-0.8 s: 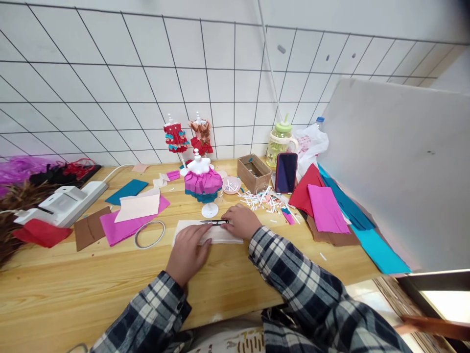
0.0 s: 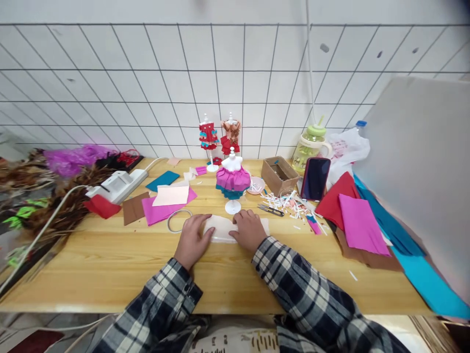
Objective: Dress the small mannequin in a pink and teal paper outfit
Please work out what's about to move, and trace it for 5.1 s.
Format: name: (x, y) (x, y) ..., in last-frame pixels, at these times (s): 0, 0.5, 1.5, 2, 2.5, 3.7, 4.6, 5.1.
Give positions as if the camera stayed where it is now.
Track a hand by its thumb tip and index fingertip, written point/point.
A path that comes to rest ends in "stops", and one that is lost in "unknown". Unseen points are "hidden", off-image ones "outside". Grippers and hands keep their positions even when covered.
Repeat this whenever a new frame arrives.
pale pink crepe paper strip: (229, 229) (239, 227) (257, 213) (263, 212) (260, 213) (259, 215) (263, 213) (264, 213)
left hand: (212, 228)/(211, 217) (221, 239)/(217, 248) (236, 224)/(239, 226) (235, 224)/(238, 227) (234, 222)/(237, 226) (229, 221)/(233, 227) (233, 221)/(236, 226) (235, 225)/(238, 228)
right hand: (229, 233)/(233, 225) (243, 228)/(241, 214) (238, 222)/(236, 222) (239, 223)/(237, 224) (237, 221)/(234, 221) (234, 222)/(229, 221) (237, 221)/(235, 221) (239, 225)/(237, 224)

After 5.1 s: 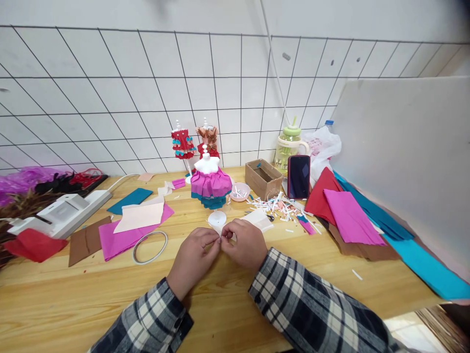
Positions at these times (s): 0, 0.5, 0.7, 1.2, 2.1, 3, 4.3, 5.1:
pale pink crepe paper strip: (253, 220) (248, 222) (249, 221) (228, 239) (220, 245) (217, 247) (216, 244) (221, 244)
thin white tape backing strip: hidden (221, 241) (223, 240) (271, 225) hidden hidden hidden hidden
left hand: (221, 240)/(225, 243) (219, 241)/(224, 244) (218, 242)/(222, 246) (192, 264)/(197, 268) (195, 289)/(199, 252) (188, 263)/(190, 261) (203, 256)/(200, 231) (220, 276)/(221, 246)
right hand: (225, 239)/(223, 239) (226, 238)/(225, 240) (232, 234)/(230, 235) (285, 221)/(283, 220) (238, 260)/(236, 257) (245, 250)/(239, 251) (239, 240)/(245, 238) (239, 240)/(245, 237)

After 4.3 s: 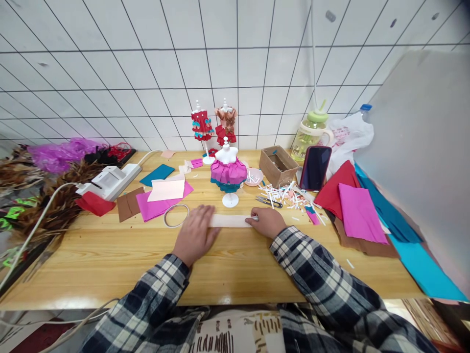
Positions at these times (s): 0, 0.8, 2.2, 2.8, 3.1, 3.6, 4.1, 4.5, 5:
pale pink crepe paper strip: (228, 221) (232, 221) (233, 222) (233, 220) (233, 221) (234, 221) (236, 222) (218, 226) (214, 222)
left hand: (217, 229)/(215, 209) (229, 245)/(232, 223) (244, 251)/(245, 222) unknown
right hand: (247, 220)/(252, 218) (247, 219)/(253, 218) (258, 217)/(260, 215) (250, 240)/(246, 216) (259, 238)/(253, 221) (261, 222)/(259, 210) (262, 223)/(260, 217) (243, 242)/(240, 244) (236, 248)/(236, 237)

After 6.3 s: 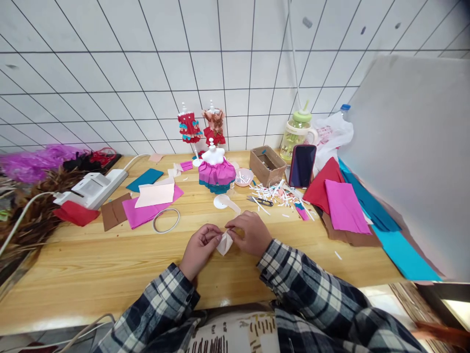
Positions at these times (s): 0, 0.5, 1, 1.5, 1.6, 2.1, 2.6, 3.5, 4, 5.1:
pale pink crepe paper strip: (225, 241) (230, 242) (239, 222) stops
left hand: (224, 236)/(219, 232) (226, 234)/(219, 231) (229, 237)/(230, 236) stops

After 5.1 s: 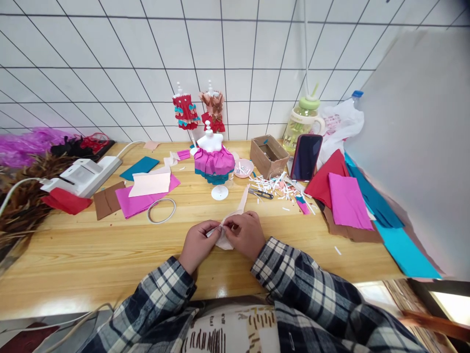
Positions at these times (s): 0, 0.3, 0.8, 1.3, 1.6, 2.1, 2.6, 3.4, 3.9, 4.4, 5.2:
pale pink crepe paper strip: (234, 215) (235, 213) (224, 219) (220, 221) (216, 225) (214, 228) (211, 229) (213, 228) (220, 219) (215, 228) (219, 219)
thin white tape backing strip: hidden (224, 224) (236, 210) (284, 183) hidden hidden hidden hidden hidden hidden hidden
left hand: (223, 228)/(225, 228) (222, 227)/(224, 228) (211, 224)/(212, 226) (199, 236)/(202, 230) (199, 244)/(204, 237) (193, 248)/(200, 243) (199, 249)/(201, 246) (198, 252)/(204, 244) (194, 254)/(202, 248) (194, 253)/(202, 249) (195, 232)/(199, 217)
right hand: (225, 228)/(224, 228) (227, 226)/(227, 226) (247, 209)/(246, 211) (283, 200)/(277, 182) (228, 207)/(224, 205) (222, 211)/(227, 208) (222, 212)/(227, 208) (220, 224)/(225, 209) (201, 266)/(193, 235) (216, 232)/(214, 206) (202, 238)/(200, 225)

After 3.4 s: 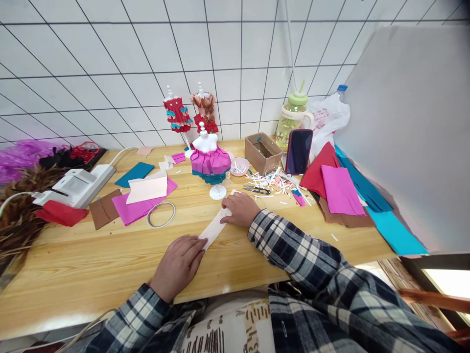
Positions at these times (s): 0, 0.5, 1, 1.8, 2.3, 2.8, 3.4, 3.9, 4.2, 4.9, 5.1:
pale pink crepe paper strip: (214, 227) (221, 217) (216, 227) (220, 217) (229, 208) (232, 206) (232, 208) (230, 210) (229, 210) (227, 213) (226, 214)
left hand: (202, 252)/(207, 244) (198, 254)/(205, 248) (197, 253)/(205, 248) (197, 232)/(200, 218) (206, 228)/(211, 216) (207, 230)/(208, 228) (209, 227)/(209, 230) (208, 229)/(210, 228) (209, 231)/(211, 230) (206, 229)/(207, 231) (205, 230)/(206, 232)
right hand: (221, 223)/(225, 208) (206, 265)/(195, 235) (218, 231)/(213, 206) (205, 238)/(202, 225) (213, 231)/(211, 225) (216, 226)/(216, 226) (210, 229)/(210, 229) (212, 228)/(210, 227) (212, 229)/(212, 229) (210, 229)/(207, 230) (209, 232)/(204, 231)

